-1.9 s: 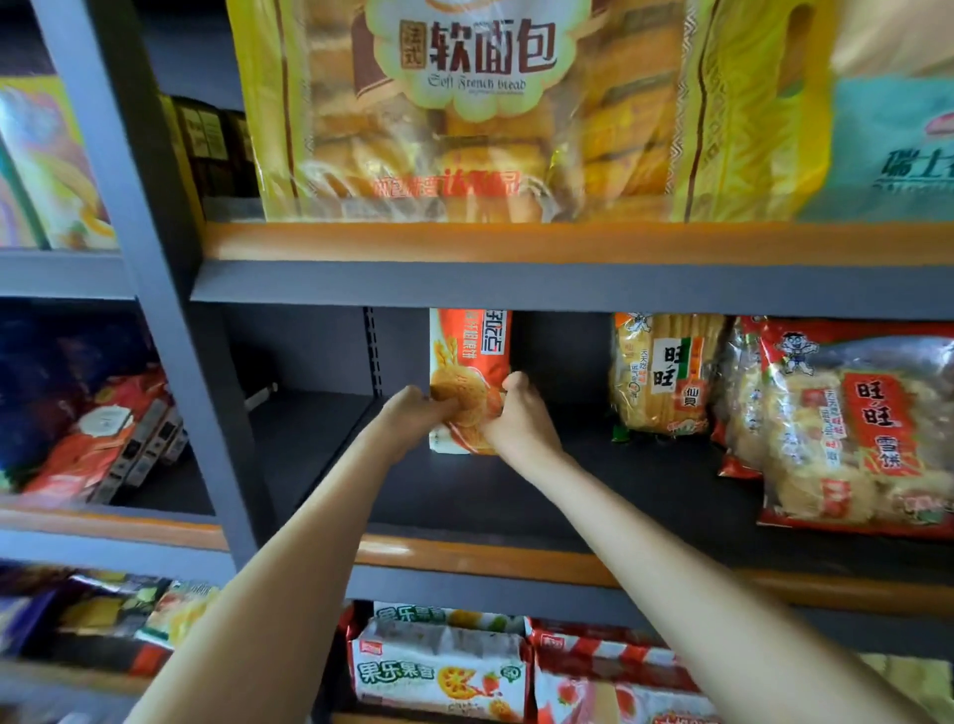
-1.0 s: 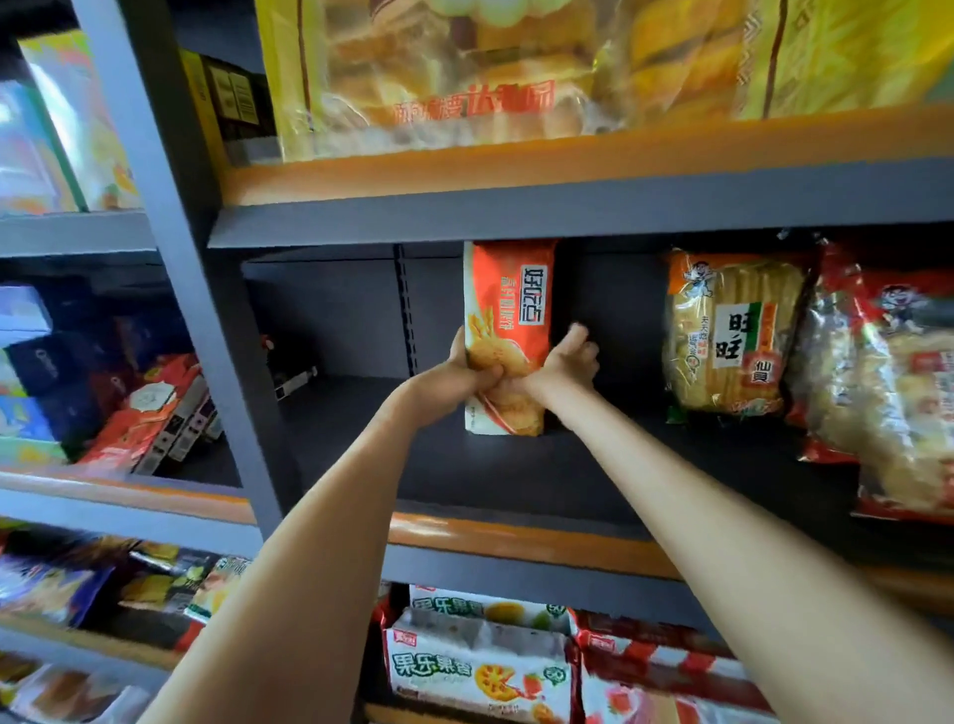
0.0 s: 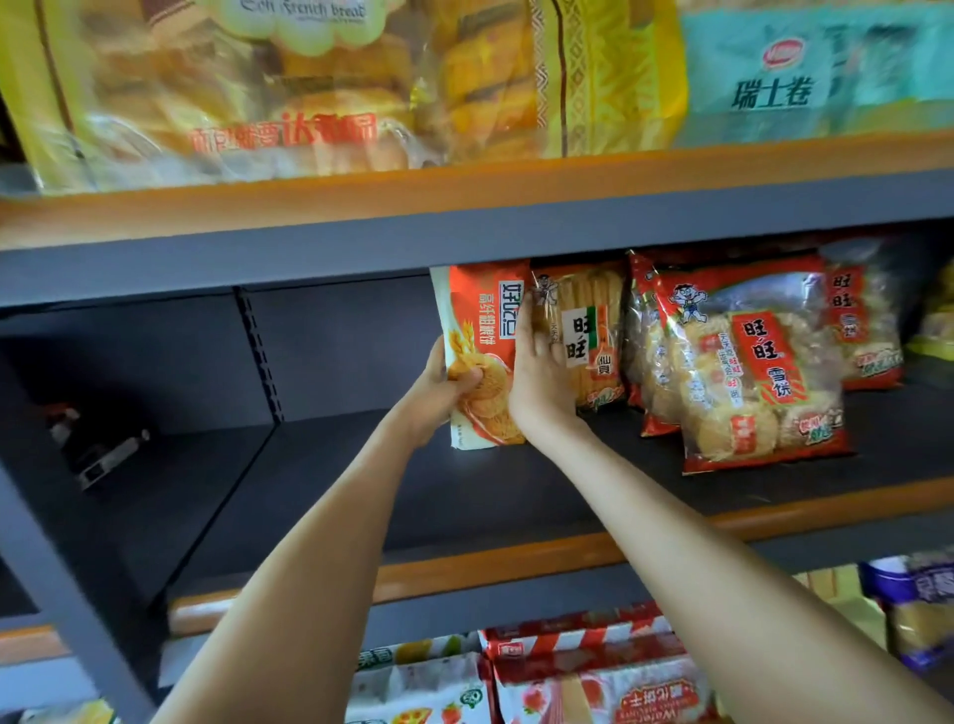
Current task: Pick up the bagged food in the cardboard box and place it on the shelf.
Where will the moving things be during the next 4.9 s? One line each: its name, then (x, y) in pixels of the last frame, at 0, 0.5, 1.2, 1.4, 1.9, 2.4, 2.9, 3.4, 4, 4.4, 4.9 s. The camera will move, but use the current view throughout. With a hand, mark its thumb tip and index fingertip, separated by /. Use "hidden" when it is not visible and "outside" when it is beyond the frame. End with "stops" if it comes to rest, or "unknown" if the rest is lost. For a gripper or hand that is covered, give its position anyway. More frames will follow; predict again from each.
orange and white biscuit pack: (484, 352) (483, 346) (494, 339) (506, 327) stops
left hand: (483, 375)/(472, 340) (449, 391)/(442, 389) (455, 410)/(451, 405) (409, 501)/(414, 492) unknown
right hand: (521, 369)/(536, 291) (541, 397)/(479, 325) (485, 430)/(465, 403) (436, 481)/(409, 476) outside unknown

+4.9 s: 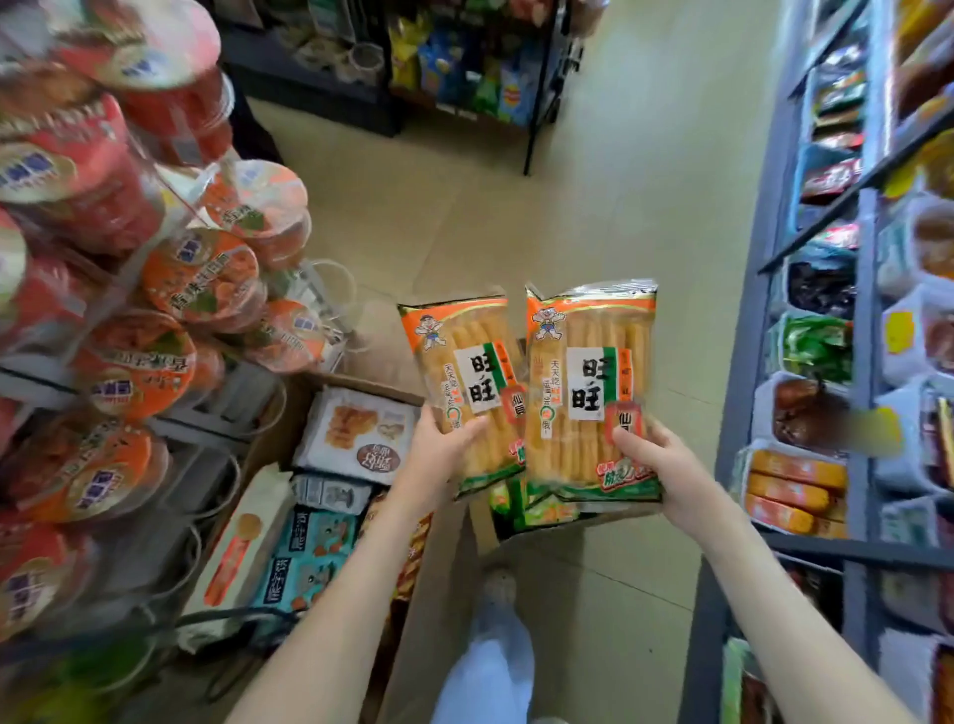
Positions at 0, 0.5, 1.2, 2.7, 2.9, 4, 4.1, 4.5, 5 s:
rice cracker stick bag: (592, 391) outside hidden hidden hidden hidden hidden hidden hidden
rice cracker stick bag: (470, 388) outside hidden hidden hidden hidden hidden hidden hidden
left hand: (488, 423)/(464, 397) outside unknown
right hand: (606, 432)/(599, 415) outside unknown

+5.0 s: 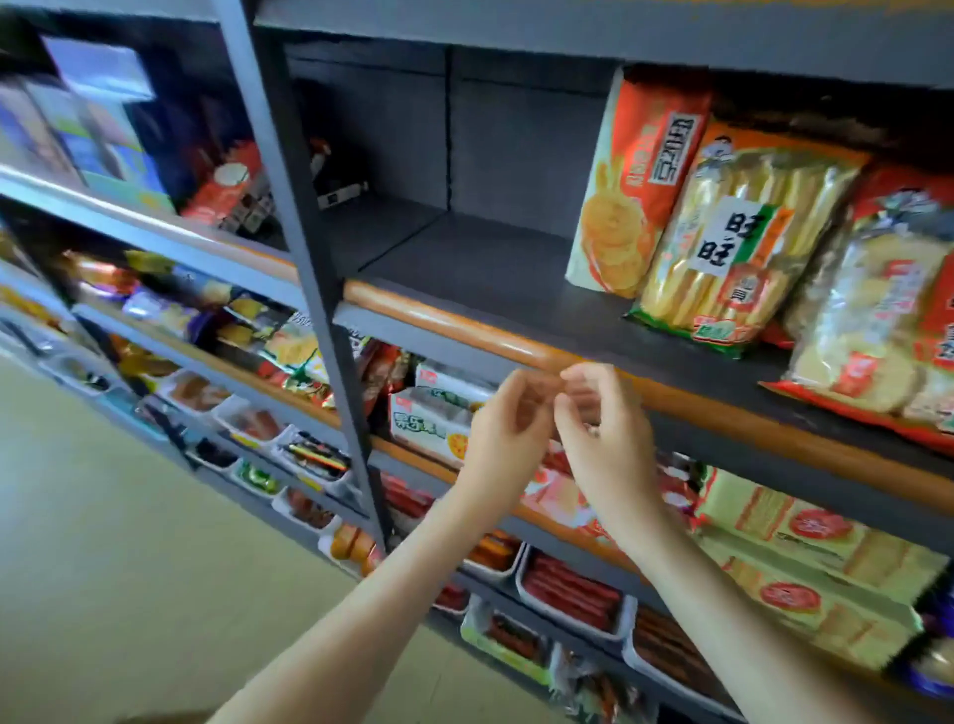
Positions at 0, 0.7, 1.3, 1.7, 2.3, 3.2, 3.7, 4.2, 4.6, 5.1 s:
orange and white biscuit pack: hidden outside outside outside outside outside outside outside (303, 417) (415, 279)
left hand: (547, 403)/(562, 392) outside outside outside outside unknown
right hand: (561, 396)/(559, 376) outside outside outside outside outside outside outside (304, 407)/(289, 376) (422, 235)/(410, 252)

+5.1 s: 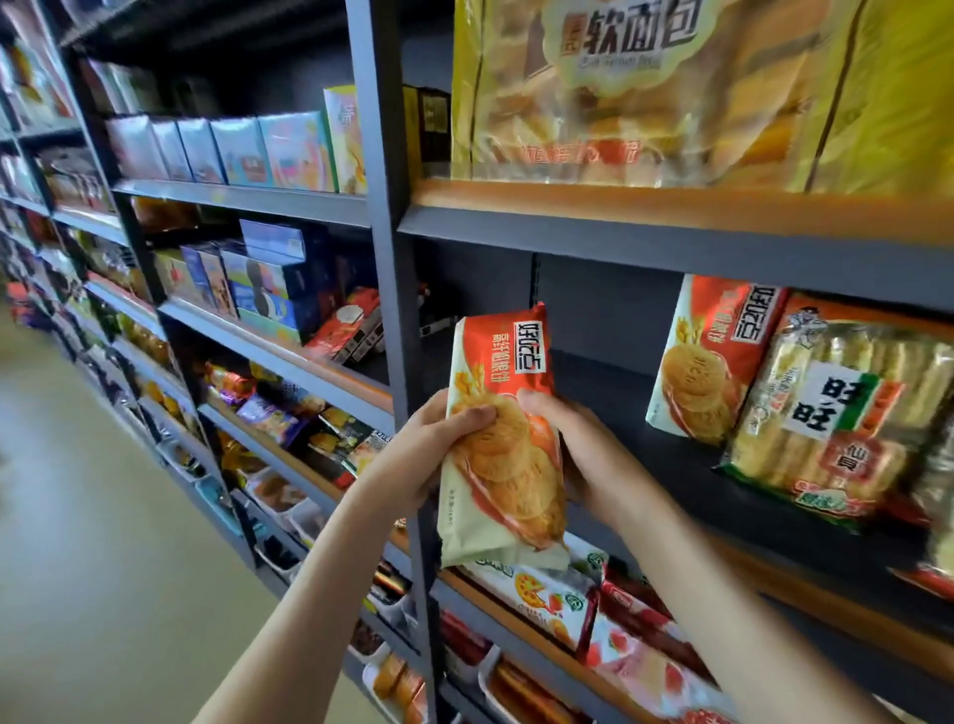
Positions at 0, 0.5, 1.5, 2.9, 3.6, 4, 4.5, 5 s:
orange and white biscuit pack: (502, 436) (600, 374) (703, 384) (706, 372) stops
left hand: (498, 415)/(493, 400) (592, 352)/(583, 335) (681, 404)/(688, 329) (591, 450)/(590, 430) outside unknown
right hand: (512, 396)/(497, 405) (586, 394)/(623, 347) (698, 435)/(777, 361) (606, 458)/(603, 426) outside outside outside outside

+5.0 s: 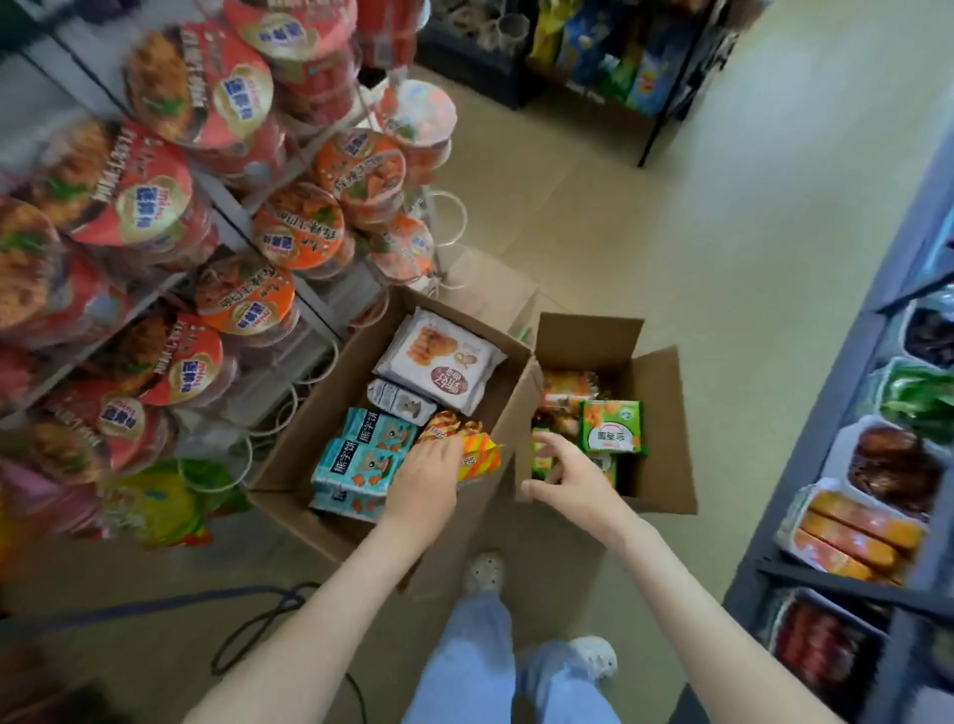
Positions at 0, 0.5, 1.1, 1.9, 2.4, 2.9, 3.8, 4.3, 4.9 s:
yellow and orange striped finger biscuit bag: (474, 457) outside hidden hidden hidden hidden hidden hidden hidden
left hand: (446, 487)/(455, 458) outside unknown
right hand: (522, 484)/(530, 431) outside unknown

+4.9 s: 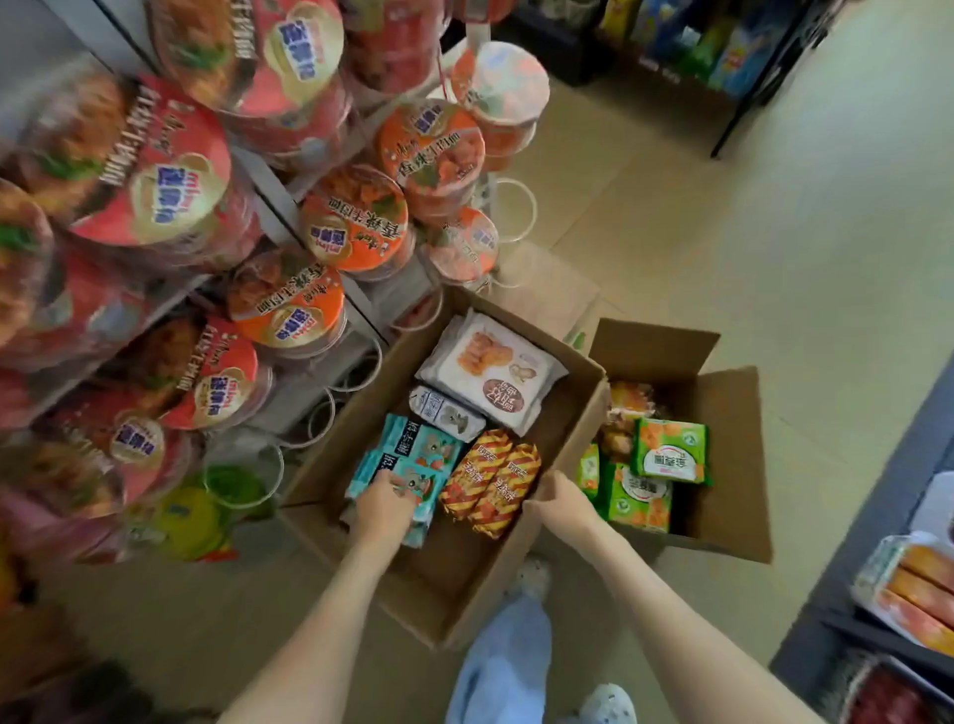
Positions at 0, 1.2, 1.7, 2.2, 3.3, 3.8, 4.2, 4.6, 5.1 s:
brown and yellow striped finger biscuit bag: (475, 472) (492, 434) outside hidden hidden hidden hidden hidden hidden
brown and yellow striped finger biscuit bag: (505, 490) (505, 490) (505, 490) (505, 490) (505, 490) (505, 490) (505, 490) (505, 490) (517, 469)
left hand: (406, 486)/(402, 485) (495, 448)/(473, 436) outside unknown
right hand: (524, 501)/(542, 478) (622, 482)/(618, 453) outside unknown

